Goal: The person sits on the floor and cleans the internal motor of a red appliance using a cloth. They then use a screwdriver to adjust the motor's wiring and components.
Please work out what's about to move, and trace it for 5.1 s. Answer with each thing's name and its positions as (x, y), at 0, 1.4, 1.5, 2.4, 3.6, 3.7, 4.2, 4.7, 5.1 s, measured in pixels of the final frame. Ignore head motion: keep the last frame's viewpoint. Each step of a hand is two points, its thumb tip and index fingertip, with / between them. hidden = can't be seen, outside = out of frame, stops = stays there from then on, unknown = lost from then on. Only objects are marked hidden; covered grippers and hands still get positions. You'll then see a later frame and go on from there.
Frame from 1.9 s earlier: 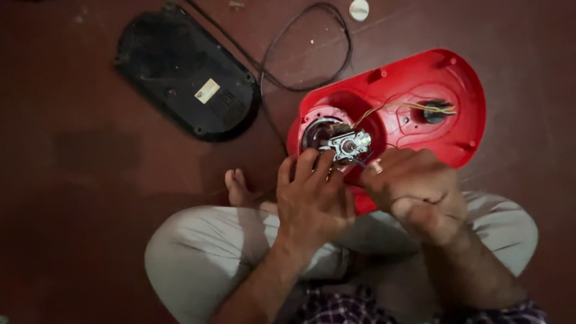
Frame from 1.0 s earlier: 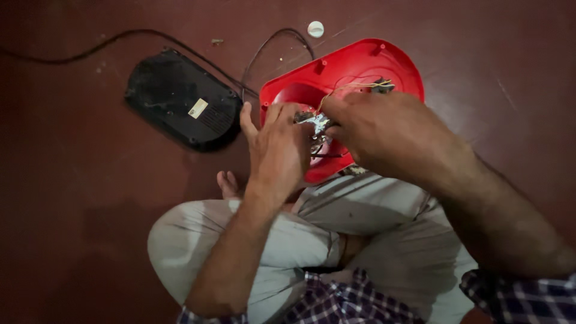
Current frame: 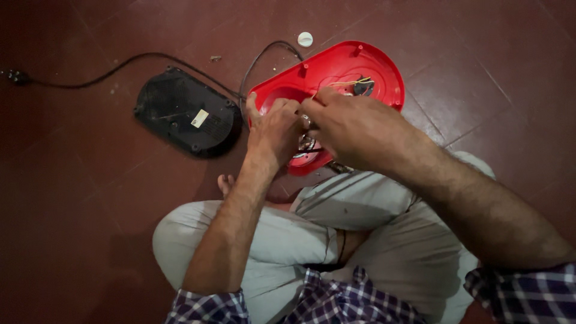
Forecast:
right hand: (319, 135)/(313, 116) (317, 128)/(310, 117) (316, 128)/(312, 120) (324, 124)/(311, 120) (325, 126)/(316, 119) (319, 129)/(310, 119) (319, 123)/(316, 117) stops

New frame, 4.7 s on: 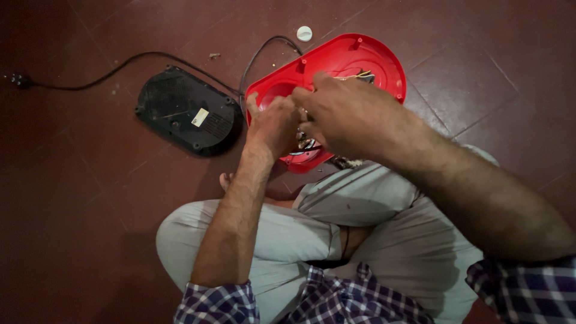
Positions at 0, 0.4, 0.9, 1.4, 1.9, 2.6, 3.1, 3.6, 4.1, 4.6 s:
green-handled screwdriver: hidden hidden hidden hidden hidden (373, 77) (347, 92) (327, 109) (326, 105) (334, 101)
left hand: (291, 131)/(301, 119) (296, 131)/(303, 122) (295, 130)/(301, 120) (293, 131)/(303, 116) (292, 132)/(301, 126) (293, 123)/(302, 117) (290, 115)/(294, 104) stops
right hand: (309, 120)/(303, 109) (313, 120)/(309, 121) (306, 129)/(310, 110) (316, 128)/(298, 115) (327, 119)/(310, 110) (373, 86)/(380, 66) (328, 105)/(329, 94) (304, 118)/(302, 111) (305, 115)/(301, 111) (309, 118)/(310, 114)

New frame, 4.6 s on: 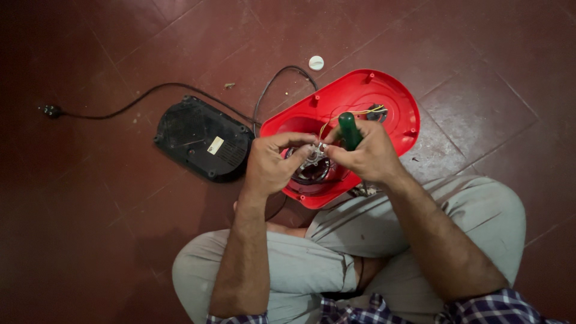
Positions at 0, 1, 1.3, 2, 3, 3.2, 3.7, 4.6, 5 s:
green-handled screwdriver: (351, 134) (345, 136) (343, 136) (345, 133) (350, 134) (359, 135) (331, 160) (332, 164) (332, 165)
left hand: (311, 148)/(314, 137) (305, 141)/(309, 134) (311, 145)/(310, 132) (314, 148)/(315, 138) (311, 144)/(314, 133) (309, 142)/(312, 135) (301, 135)/(304, 129) (300, 143)/(305, 134) (301, 143)/(304, 135)
right hand: (327, 150)/(328, 145) (321, 147)/(317, 141) (319, 147)/(317, 145) (325, 141)/(323, 147) (328, 145)/(322, 142) (335, 147)/(331, 145) (331, 172)/(330, 163) (330, 176)/(334, 167) (332, 174)/(335, 165)

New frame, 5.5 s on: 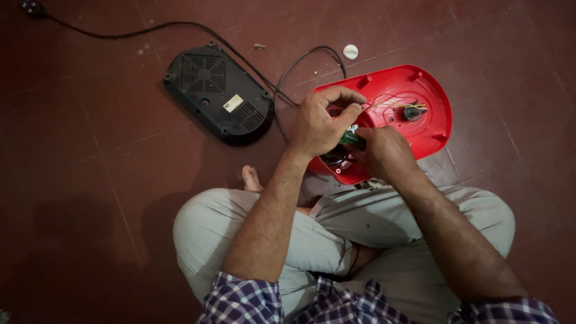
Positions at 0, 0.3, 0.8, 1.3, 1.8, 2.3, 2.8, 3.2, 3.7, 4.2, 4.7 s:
green-handled screwdriver: (354, 140) (353, 140) (377, 135) (435, 121) (402, 129) (401, 129) (400, 128) (389, 124) (389, 122) (386, 119) (390, 123)
right hand: (347, 148)/(358, 145) (352, 152)/(357, 144) (361, 142)/(371, 141) (417, 125)/(445, 97) (386, 135)/(409, 109) (381, 133)/(405, 108) (379, 135)/(403, 109) (388, 128)/(394, 107) (393, 126)/(398, 91) (397, 117)/(398, 94) (380, 126)/(395, 99)

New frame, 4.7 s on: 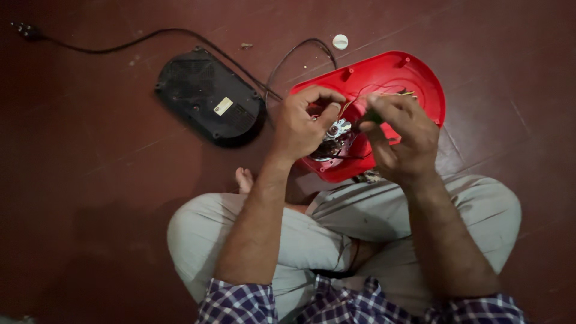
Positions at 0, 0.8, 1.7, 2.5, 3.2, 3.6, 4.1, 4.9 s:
right hand: (362, 122)/(370, 94) (373, 120)/(367, 96) (375, 120)/(371, 90) (375, 119)/(373, 91) (363, 124)/(367, 89) (370, 123)/(374, 90) (365, 127)/(363, 93) (362, 125)/(360, 92)

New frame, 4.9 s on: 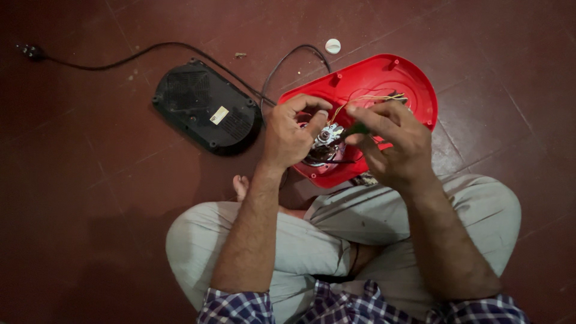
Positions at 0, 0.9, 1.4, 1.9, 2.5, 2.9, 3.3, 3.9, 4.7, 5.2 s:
green-handled screwdriver: (357, 130) (356, 127) (353, 128) (361, 128) (355, 125) (358, 119) (352, 136) (345, 140) (342, 148) (337, 142)
right hand: (353, 133)/(348, 101) (354, 132)/(355, 103) (349, 133)/(352, 103) (348, 133)/(354, 97) (354, 133)/(350, 105) (355, 124)/(352, 104) (359, 151)/(355, 134) (366, 138)/(364, 131) (365, 139)/(377, 137) (360, 141)/(343, 130)

